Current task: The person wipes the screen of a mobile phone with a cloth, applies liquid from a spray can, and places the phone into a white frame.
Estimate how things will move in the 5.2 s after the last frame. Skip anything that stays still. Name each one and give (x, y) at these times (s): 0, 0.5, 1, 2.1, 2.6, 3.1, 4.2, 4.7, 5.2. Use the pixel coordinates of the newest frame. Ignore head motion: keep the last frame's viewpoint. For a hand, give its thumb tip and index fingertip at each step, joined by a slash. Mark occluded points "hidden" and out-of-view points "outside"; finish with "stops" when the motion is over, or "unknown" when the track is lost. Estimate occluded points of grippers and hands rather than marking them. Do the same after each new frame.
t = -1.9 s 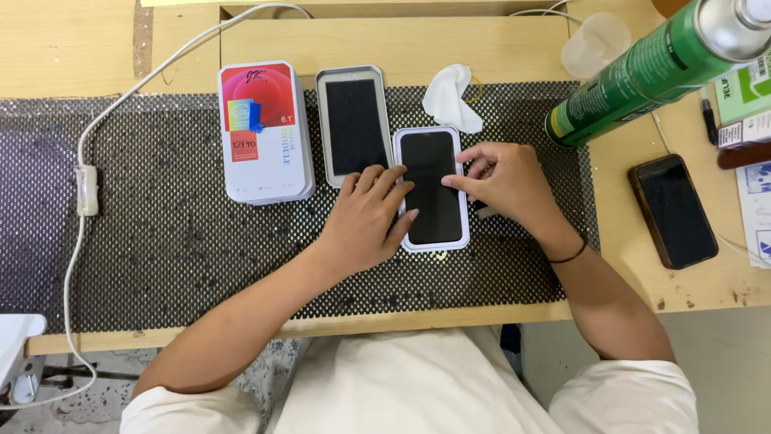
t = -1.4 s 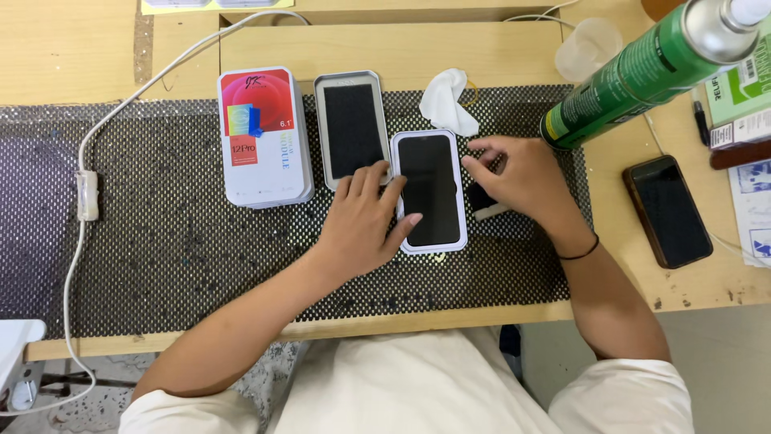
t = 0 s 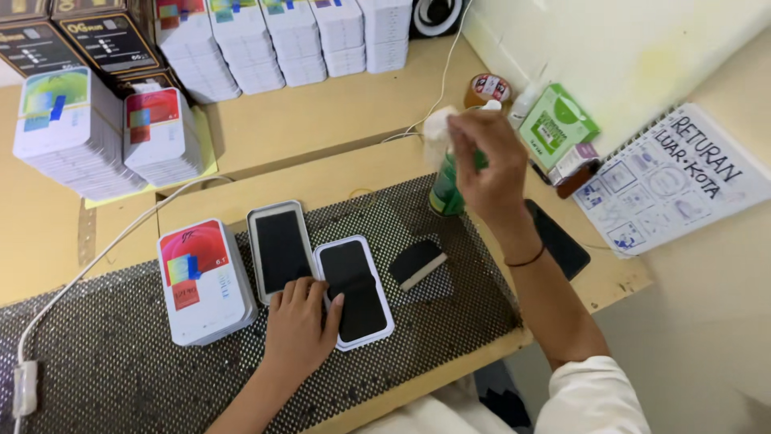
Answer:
white cloth: (438, 130) (486, 109) (481, 104) (368, 313) (343, 319) (357, 332) (354, 337) (371, 297) (346, 276)
left hand: (341, 299)/(327, 290) (340, 298)/(327, 286) (342, 297)/(328, 287) (353, 370)/(323, 269) (349, 374)/(319, 269) (351, 373)/(318, 268) (350, 374)/(320, 270) (351, 373)/(317, 267) (350, 374)/(311, 265)
right hand: (451, 128)/(450, 125) (487, 100)/(486, 105) (487, 101)/(485, 109) (369, 314)/(368, 312) (345, 316)/(343, 313) (357, 329)/(359, 331) (359, 339)/(363, 341) (366, 296)/(366, 295) (328, 270)/(327, 271)

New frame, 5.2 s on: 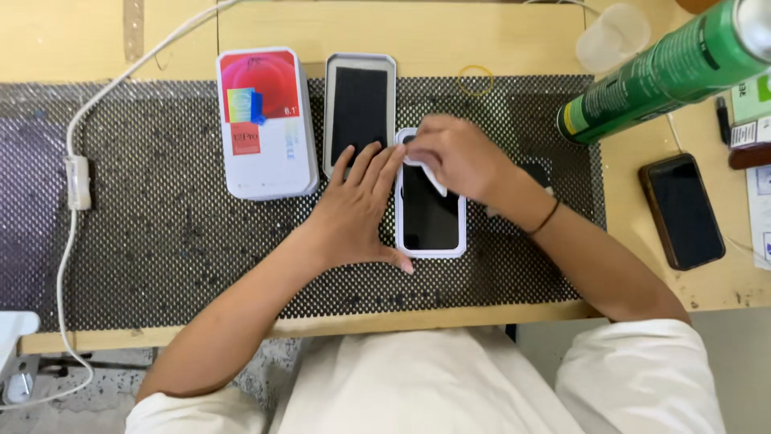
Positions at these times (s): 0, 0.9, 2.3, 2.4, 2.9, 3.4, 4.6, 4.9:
white cloth: (428, 172) (423, 137) (514, 155) (510, 161) (516, 150) (522, 139) stops
red and white box lid: (360, 113) (360, 113) (362, 118) (360, 118) (455, 138) (430, 193) (431, 193) (428, 183)
yellow rubber band: hidden hidden hidden hidden (466, 175) (430, 218) (430, 218) (428, 209)
left hand: (408, 283)/(400, 149) (409, 281)/(396, 148) (380, 190)/(372, 182) (379, 182)/(370, 179) (404, 214)/(413, 222) (396, 185)/(388, 164) (408, 197)/(382, 149) (399, 192)/(381, 146)
right hand: (412, 160)/(410, 159) (425, 141)/(430, 140) (499, 142)/(493, 137) (486, 145)/(483, 138) (509, 130)/(498, 92) (462, 161)/(460, 128) (442, 194)/(471, 143) (450, 188)/(462, 130)

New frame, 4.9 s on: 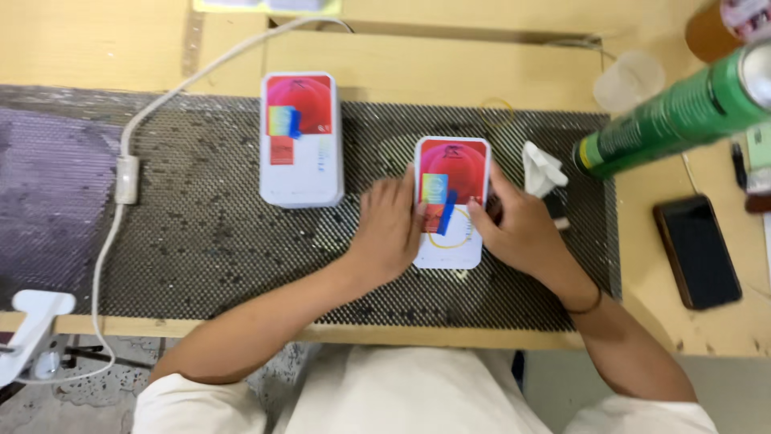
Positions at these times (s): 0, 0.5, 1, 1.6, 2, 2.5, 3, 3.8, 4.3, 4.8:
red and white box lid: (451, 203) (357, 141) (314, 135) (388, 167) (473, 209) (463, 217) (466, 213) (468, 207) (469, 209) (467, 213)
stack of red and white boxes: (301, 139) (301, 139) (307, 152) (379, 140) (476, 172) (467, 174) (471, 173) (473, 168) (473, 174) (469, 199)
yellow rubber band: (449, 227) (345, 169) (299, 158) (361, 212) hidden hidden hidden (468, 224) (464, 259) (412, 188)
left hand: (422, 209)/(408, 165) (314, 133)/(310, 99) (254, 103)/(236, 111) (339, 167)/(304, 96) (447, 217)/(428, 134) (464, 235)/(426, 137) (463, 222)/(429, 140) (449, 269)/(434, 136) (473, 222)/(431, 146) (461, 218)/(432, 160)
right hand: (470, 210)/(485, 156) (382, 144)/(392, 101) (322, 123)/(346, 117) (392, 180)/(391, 128) (477, 216)/(470, 179) (458, 230)/(454, 206) (491, 219)/(582, 175) (474, 263)/(478, 253) (466, 287)/(467, 281) (395, 152)/(407, 166)

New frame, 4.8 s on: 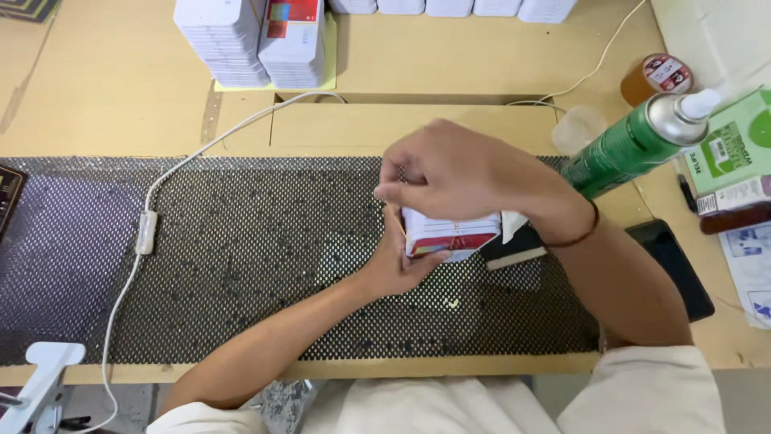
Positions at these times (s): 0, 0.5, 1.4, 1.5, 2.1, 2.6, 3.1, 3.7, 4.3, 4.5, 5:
red and white box lid: (451, 246) (455, 251) (451, 248) (452, 248) (451, 246) (448, 240) (452, 240) (451, 241) (447, 242) (441, 237) (429, 241)
stack of red and white boxes: (451, 233) (455, 223) (452, 219) (454, 218) (452, 213) (449, 208) (452, 211) (453, 211) (449, 210) (437, 211) (423, 217)
yellow rubber band: (472, 156) (472, 156) (472, 156) (472, 156) (472, 156) (485, 162) (501, 169) (505, 168) (497, 199) (424, 217) (406, 208)
yellow rubber band: (396, 218) (411, 205) hidden hidden hidden hidden hidden hidden hidden hidden hidden
left hand: (444, 249)/(416, 201) (449, 259)/(415, 203) (454, 259)/(421, 202) (456, 260)/(421, 203) (430, 260)/(413, 205) (441, 257)/(410, 184) (439, 255)/(410, 185) (441, 256)/(412, 182) (434, 257)/(406, 183) (430, 255)/(407, 187) (425, 259)/(410, 214)
right hand: (382, 192)/(393, 203) (406, 172)/(414, 175) (474, 190)/(467, 197) (468, 201)/(461, 207) (457, 206)/(463, 194) (476, 176)/(475, 173) (519, 149)/(517, 170) (524, 159)/(516, 173) (460, 230)/(468, 201) (407, 268)/(421, 185) (411, 266)/(390, 188)

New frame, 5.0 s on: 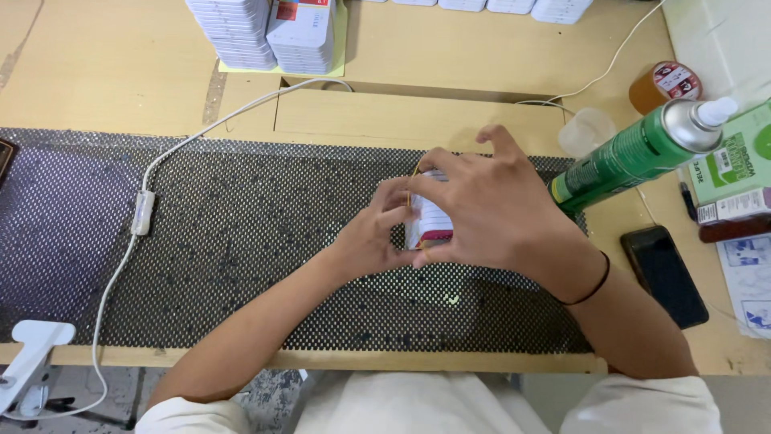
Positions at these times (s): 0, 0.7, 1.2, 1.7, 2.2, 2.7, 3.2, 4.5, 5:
red and white box lid: (434, 239) (460, 240) (460, 242) (461, 246) (459, 251) (459, 244) (416, 133) outside outside
stack of red and white boxes: (429, 215) (460, 209) (461, 209) (460, 214) (458, 218) (456, 213) (416, 133) outside outside
yellow rubber band: (413, 205) (451, 244) (458, 244) hidden hidden hidden hidden hidden hidden
left hand: (428, 257)/(416, 211) (431, 259)/(388, 238) (429, 272)/(394, 202) (457, 271)/(411, 178) (434, 255)/(408, 187) (454, 260)/(418, 193) (407, 149)/(379, 129) (177, 29)/(196, 12) (162, 17)/(211, 11)
right hand: (415, 264)/(398, 183) (466, 267)/(489, 157) (514, 269)/(521, 160) (499, 251)/(487, 192) (457, 261)/(456, 220) (460, 251)/(443, 231) (435, 186)/(428, 149) outside outside

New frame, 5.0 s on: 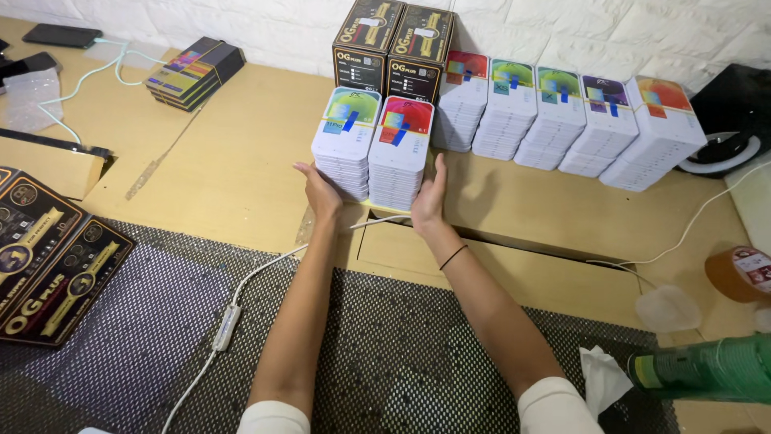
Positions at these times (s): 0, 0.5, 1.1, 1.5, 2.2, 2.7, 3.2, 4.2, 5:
green spray can: (707, 368) (707, 368) (707, 368) (707, 368) (763, 372) outside outside stops
bundle of orange and white boxes: (663, 118) (663, 118) (663, 118) (663, 118) (663, 118) (663, 118) (663, 118) (668, 119) (708, 134)
left hand: (295, 161)/(328, 153) (288, 160)/(310, 144) (516, 286)/(518, 274) (589, 405)/(585, 391) (561, 388)/(557, 381) (568, 398)/(562, 387) (576, 402)/(568, 402) (539, 339)/(538, 359) (543, 338)/(534, 369)
right hand: (444, 147)/(417, 149) (449, 152)/(424, 158) (502, 310)/(494, 287) (551, 415)/(539, 397) (728, 369)/outside outside (583, 397)/(592, 362) (697, 121)/(660, 122) (744, 153)/(723, 168)

